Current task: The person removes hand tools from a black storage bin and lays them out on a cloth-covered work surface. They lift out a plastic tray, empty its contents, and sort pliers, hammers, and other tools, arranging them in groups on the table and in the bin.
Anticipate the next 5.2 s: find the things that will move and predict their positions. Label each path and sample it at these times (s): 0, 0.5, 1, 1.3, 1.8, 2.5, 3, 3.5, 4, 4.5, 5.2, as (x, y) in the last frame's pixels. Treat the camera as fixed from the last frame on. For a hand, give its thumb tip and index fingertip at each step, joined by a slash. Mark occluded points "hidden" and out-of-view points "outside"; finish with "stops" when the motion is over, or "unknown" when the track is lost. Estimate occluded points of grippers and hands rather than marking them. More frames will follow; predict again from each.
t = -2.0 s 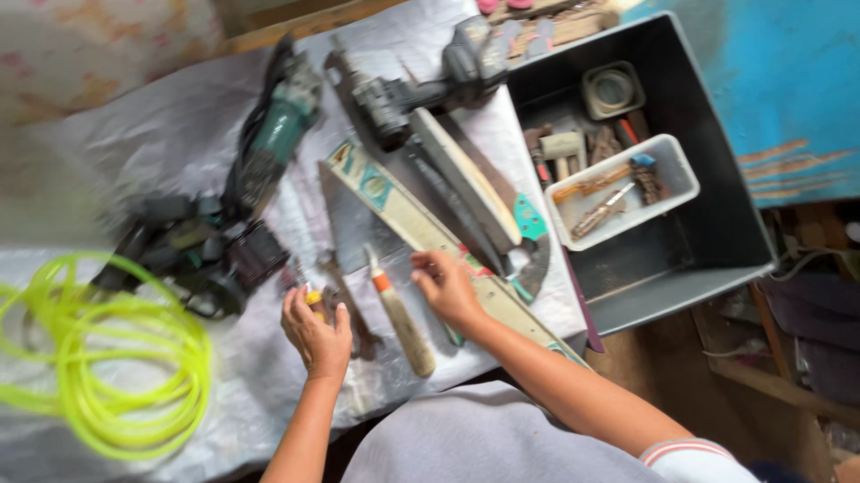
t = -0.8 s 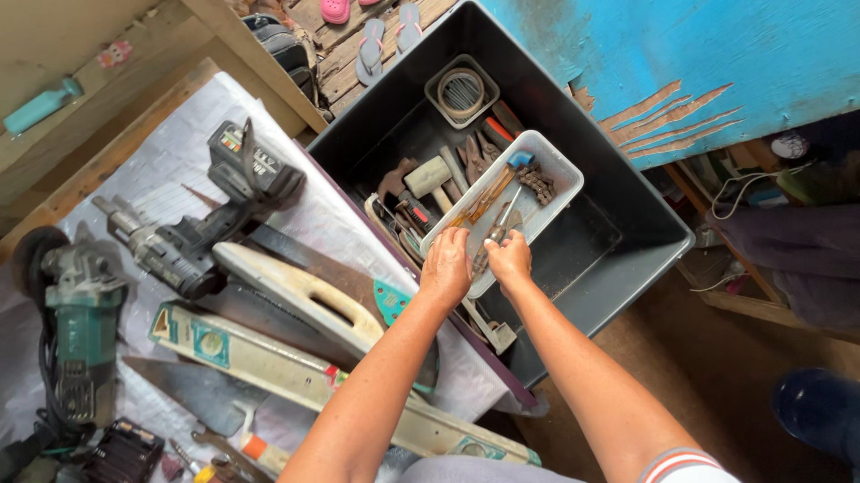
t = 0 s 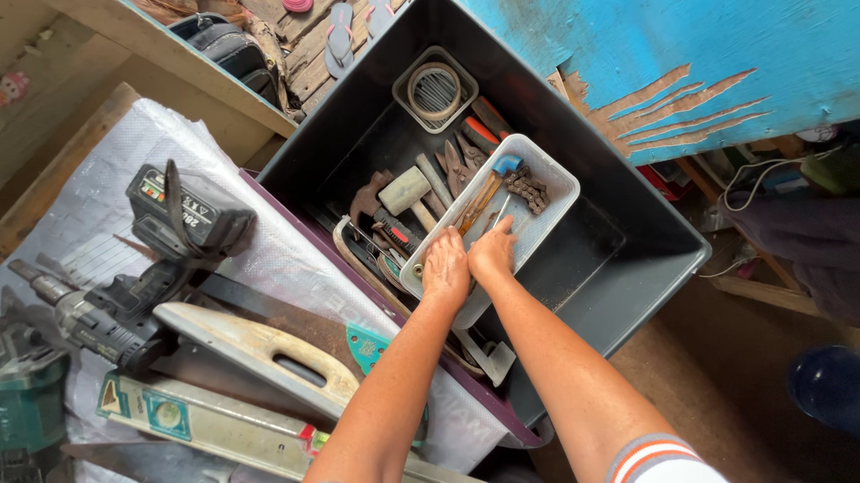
clear-handled screwdriver: (497, 225) (501, 224) (501, 222) (504, 226) (497, 254) (344, 253) (235, 306) (250, 288) (276, 291) (279, 299) (301, 294)
amber-handled chisels: (474, 211) (482, 214) (483, 214) (483, 216) (475, 230) (344, 282) (269, 316) (240, 333) (255, 326) (265, 312) (292, 323)
left hand: (462, 251)/(449, 224) (472, 243)/(458, 220) (462, 246)/(460, 234) (466, 251)/(464, 238) (472, 254)/(463, 245) (356, 293)/(348, 286) (266, 321)/(256, 316) (225, 332)/(213, 330) (265, 336)/(229, 314) (290, 331)/(251, 314) (300, 329)/(278, 322)
right hand: (474, 245)/(512, 221) (477, 235)/(514, 213) (484, 231)/(510, 216) (497, 222)/(509, 223) (485, 244)/(499, 232) (356, 280)/(343, 246) (261, 320)/(232, 290) (272, 306)/(243, 273) (278, 310)/(263, 273) (288, 306)/(281, 287) (325, 310)/(318, 287)

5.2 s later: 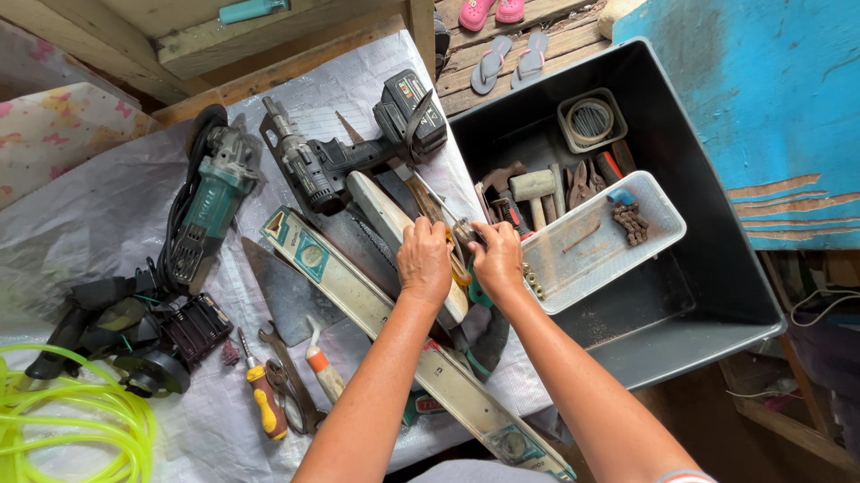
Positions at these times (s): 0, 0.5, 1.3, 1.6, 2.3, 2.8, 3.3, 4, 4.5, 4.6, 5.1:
clear plastic tray: (598, 243) (598, 243) (598, 243) (598, 243) (598, 243) (598, 243) (598, 243) (604, 250) (623, 238) (624, 237) (539, 257)
left hand: (450, 248)/(440, 236) (449, 254)/(434, 243) (435, 265)/(425, 245) (439, 273)/(423, 246) (470, 282)/(460, 245) (545, 275)/(544, 232) (584, 262)/(590, 225) (560, 234)/(564, 228) (566, 237)/(576, 224) (570, 234)/(577, 222) (490, 265)/(483, 256)
right hand: (472, 243)/(473, 224) (468, 242)/(466, 226) (470, 239)/(474, 220) (458, 250)/(472, 219) (474, 265)/(484, 241) (569, 267)/(590, 248) (611, 269)/(633, 264) (628, 264)/(636, 268) (660, 247)/(665, 251) (665, 245)/(668, 249) (591, 248)/(596, 247)

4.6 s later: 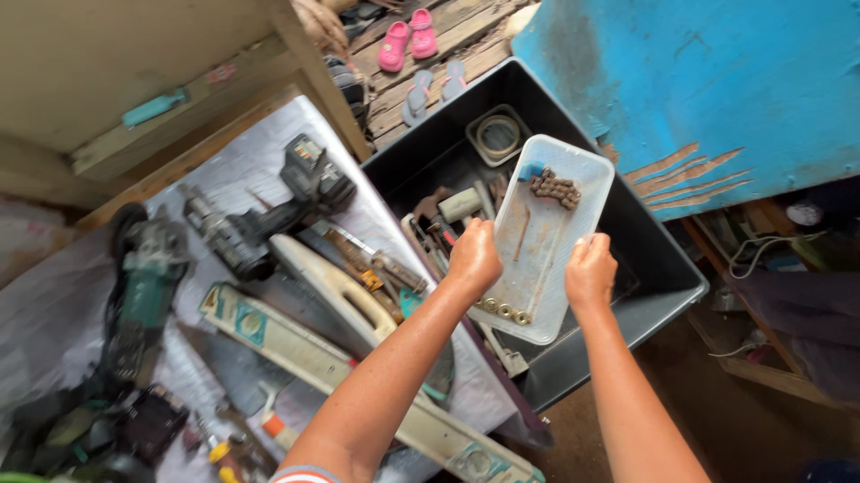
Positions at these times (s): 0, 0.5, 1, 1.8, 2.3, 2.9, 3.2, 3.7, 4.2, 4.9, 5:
clear plastic tray: (542, 239) (451, 279) (363, 345) (362, 353) (352, 357) (350, 365) (350, 367) (351, 362) stops
rusty chain: (555, 189) (555, 189) (555, 189) (555, 189) (555, 189) (375, 245) (376, 247) (352, 290) (447, 316) (418, 384) (418, 384)
left hand: (489, 247)/(494, 234) (406, 295)/(400, 286) (317, 365)/(313, 358) (316, 369)/(316, 358) (314, 367)/(309, 360) (307, 380)/(303, 367) (307, 381)/(303, 368) (306, 379)/(303, 375) (302, 380)/(302, 370) (307, 376)/(304, 367) (309, 376)/(305, 368)
right hand: (581, 239)/(586, 241) (496, 259)/(504, 256) (408, 315)/(419, 316) (405, 326)/(416, 321) (384, 327)/(397, 298) (361, 286)/(352, 265) (373, 281)/(370, 264) (320, 306)/(334, 301) (431, 326)/(441, 309) (394, 327)/(399, 312) (373, 329)/(374, 316)

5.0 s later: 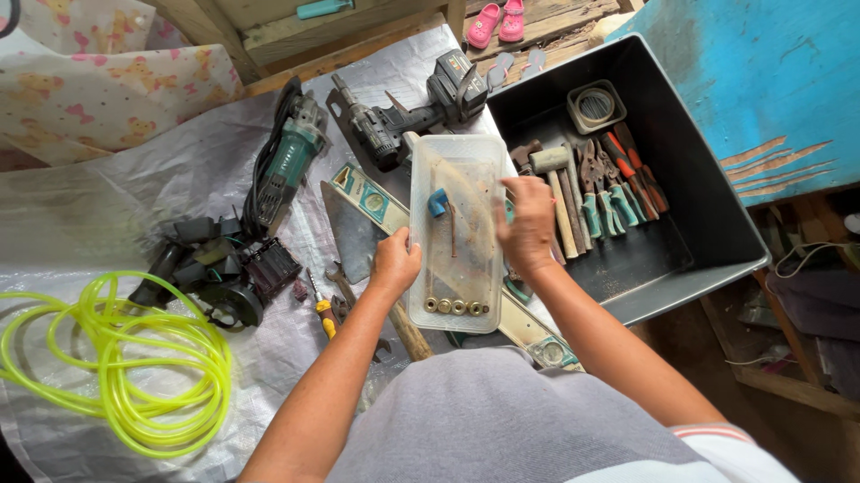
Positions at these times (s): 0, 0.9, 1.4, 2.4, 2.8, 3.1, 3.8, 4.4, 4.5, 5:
clear plastic tray: (457, 233) (458, 235) (459, 238) (471, 236) (444, 224) (437, 223) (451, 221) (460, 217) (458, 217) (449, 213)
blue pipe elbow: (438, 203) hidden hidden (559, 212) (520, 199) (498, 191) hidden hidden hidden (501, 198)
rusty hex key: (453, 231) (445, 250) (440, 260) (554, 173) (513, 199) hidden hidden hidden hidden hidden
right hand: (498, 197)/(504, 183) (443, 235)/(440, 223) (453, 252)/(448, 246) (552, 187)/(543, 185) (520, 206)/(520, 202) (492, 203)/(497, 183) (489, 196)/(487, 187) (431, 302)/(426, 286) (432, 300)/(426, 287) (442, 299)/(438, 288)

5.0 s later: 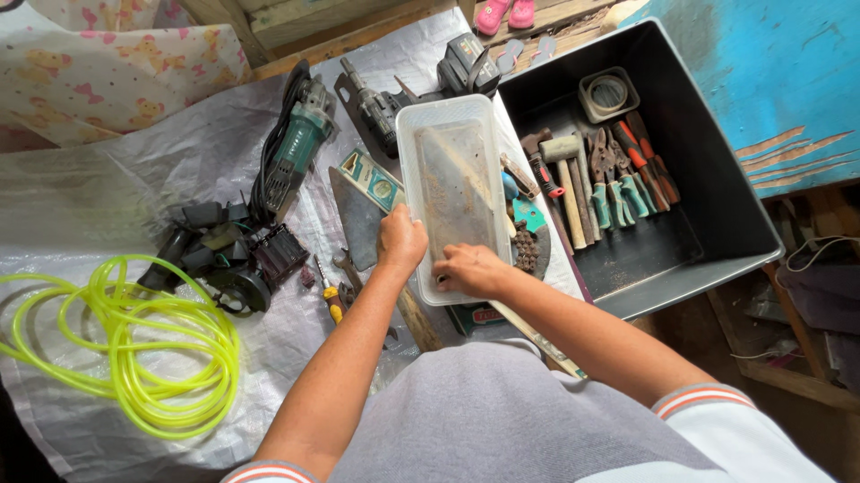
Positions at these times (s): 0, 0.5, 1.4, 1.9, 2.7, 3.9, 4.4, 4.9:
clear plastic tray: (454, 199) (448, 200) (454, 199) (439, 195) (443, 197) (436, 187) stops
brass sockets: (443, 279) (444, 261) (447, 224) (521, 124) (487, 119) stops
brass sockets: (467, 280) (467, 280) (467, 280) (467, 280) (467, 280) (467, 280) (442, 267) (430, 260)
left hand: (416, 219)/(409, 217) (414, 223)/(407, 221) (414, 218)/(406, 214) (402, 210)/(395, 207) stops
right hand: (445, 286)/(441, 274) (448, 278)/(439, 267) (451, 233)/(439, 224) (510, 130)/(509, 108) (494, 120)/(492, 100) (462, 247)/(453, 246) (464, 257)/(455, 261) (437, 271)/(434, 271)

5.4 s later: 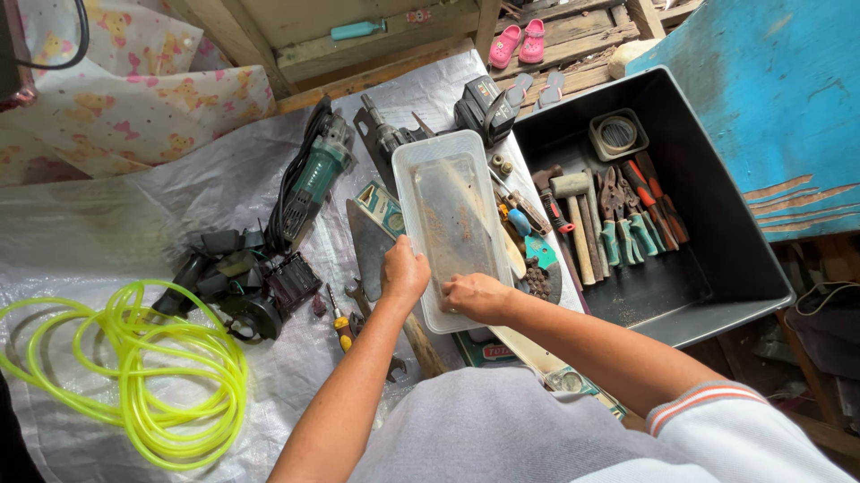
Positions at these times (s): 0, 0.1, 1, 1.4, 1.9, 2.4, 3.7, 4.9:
clear plastic tray: (453, 231) (452, 231) (457, 215) stops
brass sockets: (447, 303) (449, 303) (524, 175) (512, 178) stops
left hand: (420, 254)/(409, 248) (418, 253)/(410, 248) (419, 234)/(413, 229) (421, 234)/(414, 229) (421, 234)/(413, 229) (421, 242)/(410, 226) (421, 255)/(410, 242) (421, 257)/(410, 240)
right hand: (458, 306)/(453, 311) (460, 309)/(450, 304) (517, 180)/(519, 165) (514, 187)/(512, 174) (514, 148)/(522, 136) (477, 248)/(481, 252) (457, 286)/(453, 275) (468, 212)/(464, 213)

